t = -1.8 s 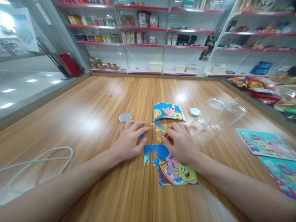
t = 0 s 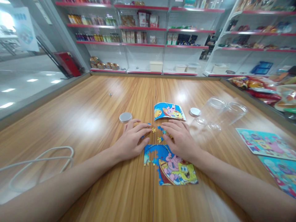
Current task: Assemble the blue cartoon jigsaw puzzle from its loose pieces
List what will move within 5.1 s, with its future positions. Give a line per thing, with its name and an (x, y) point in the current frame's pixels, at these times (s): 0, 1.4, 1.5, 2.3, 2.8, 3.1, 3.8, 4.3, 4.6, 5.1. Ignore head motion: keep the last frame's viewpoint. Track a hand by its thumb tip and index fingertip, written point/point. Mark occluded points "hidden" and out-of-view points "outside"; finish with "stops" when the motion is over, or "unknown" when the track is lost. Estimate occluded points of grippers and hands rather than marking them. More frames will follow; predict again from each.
blue puzzle piece: (143, 137) (143, 137) (142, 134) (141, 135) (141, 136) (141, 137) (153, 149) (153, 147) (152, 149) (151, 152)
blue puzzle piece: (160, 128) (161, 134) stops
left hand: (148, 139)/(152, 132) (138, 131)/(142, 129) (142, 134)/(141, 132) (142, 136)/(142, 136) (142, 138)/(141, 139) (142, 139)/(142, 140) (154, 145)/(153, 146) (152, 142)/(153, 142) (151, 144)/(153, 144) (147, 140)/(151, 140)
right hand: (165, 135)/(160, 129) (172, 130)/(168, 131) (171, 130)/(168, 131) (168, 133)/(165, 134) (167, 134)/(163, 135) (167, 136)/(162, 136) (156, 149)/(158, 147) (155, 152)/(157, 148) (156, 150)/(157, 149) (154, 155)/(155, 151)

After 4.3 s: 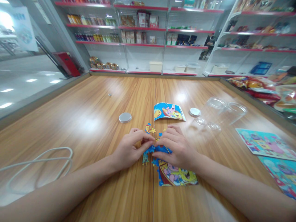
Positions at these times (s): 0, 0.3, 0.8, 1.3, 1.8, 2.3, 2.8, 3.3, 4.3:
left hand: (152, 142)/(153, 142) (151, 144)/(152, 145) (146, 140)/(150, 141) (141, 154)/(146, 150) (141, 155)/(145, 152) (141, 155)/(145, 152) (142, 155)/(144, 153) (141, 155)/(141, 155) (142, 155)/(139, 155)
right hand: (155, 153)/(157, 148) (156, 151)/(157, 149) (154, 156)/(155, 152) (154, 155)/(156, 152) (150, 160)/(154, 154) (149, 161)/(153, 153) (151, 152)/(154, 154) (153, 161)/(158, 152) (153, 160)/(157, 159)

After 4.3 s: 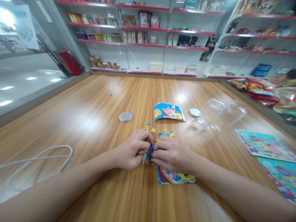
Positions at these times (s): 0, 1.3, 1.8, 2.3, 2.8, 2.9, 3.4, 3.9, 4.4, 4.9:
left hand: (141, 155)/(139, 154) (144, 153)/(140, 153) (142, 155)/(142, 153) (144, 154)/(141, 153) (143, 152)/(141, 152) (144, 152)/(140, 152) (145, 152)/(140, 152) (141, 155)/(142, 152) (144, 153)/(142, 152) (146, 151)/(154, 145)
right hand: (152, 160)/(157, 159) (155, 152)/(154, 154) (156, 152)/(151, 155) (160, 157)/(152, 157) (158, 158)/(153, 161) (158, 159)/(152, 160) (161, 151)/(152, 154) (160, 153)/(153, 157) (161, 154)/(152, 155) (156, 159)/(156, 153)

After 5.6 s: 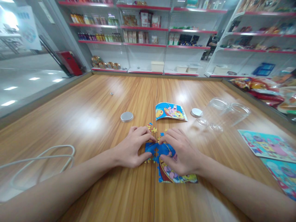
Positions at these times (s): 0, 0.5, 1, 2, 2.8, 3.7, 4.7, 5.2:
left hand: (151, 154)/(156, 144) (149, 155)/(156, 146) (151, 155)/(152, 156) (153, 165)/(156, 157) (151, 164)/(153, 156) (150, 164)/(151, 158) (152, 169)/(149, 159) (150, 167)/(151, 161)
right hand: (163, 158)/(162, 147) (162, 155)/(159, 146) (166, 153)/(162, 157) (171, 173)/(166, 179) (169, 165)/(162, 168) (168, 164)/(163, 168) (168, 165)/(168, 169) (167, 164)/(167, 169)

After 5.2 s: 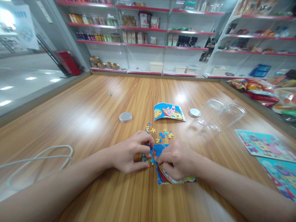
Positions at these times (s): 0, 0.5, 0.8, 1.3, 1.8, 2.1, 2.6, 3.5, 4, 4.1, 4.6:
left hand: (149, 167)/(149, 161) (150, 166)/(150, 162) (149, 165)/(151, 158) (149, 161)/(152, 151) (149, 161)/(151, 152) (148, 161)/(151, 152) (148, 160)/(151, 152) (149, 162)/(152, 152) (148, 165)/(152, 155) (148, 162)/(153, 154) (147, 157)/(151, 151)
right hand: (166, 164)/(165, 168) (165, 164)/(166, 169) (165, 164)/(164, 168) (166, 163)/(163, 168) (161, 165)/(166, 168) (155, 163)/(162, 164) (155, 163)/(162, 165) (162, 150)/(161, 152) (162, 144)/(164, 151) (163, 144)/(164, 151) (164, 139)/(165, 146)

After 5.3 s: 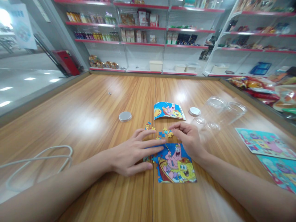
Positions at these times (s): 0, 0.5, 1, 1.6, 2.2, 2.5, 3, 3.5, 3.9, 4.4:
blue and yellow puzzle piece: (149, 124) (149, 124) (149, 124) (149, 124) (149, 124) (149, 124) (147, 128) (157, 137) (155, 143) (155, 144)
left hand: (150, 167)/(166, 150) (151, 168)/(166, 153) (151, 167)/(164, 151) (150, 148)/(159, 141) (149, 150)/(158, 141) (146, 136)/(149, 127) (146, 135)/(147, 129) (153, 146)/(158, 135) (154, 146)/(154, 140) (151, 145)/(153, 145)
right hand: (173, 129)/(169, 130) (171, 135)/(168, 136) (170, 136)/(167, 138) (165, 138)/(161, 135) (161, 139)/(161, 137) (167, 132)/(164, 130) (170, 130)/(166, 130) (163, 137)/(159, 132) (163, 143)/(155, 137) (158, 144)/(156, 143)

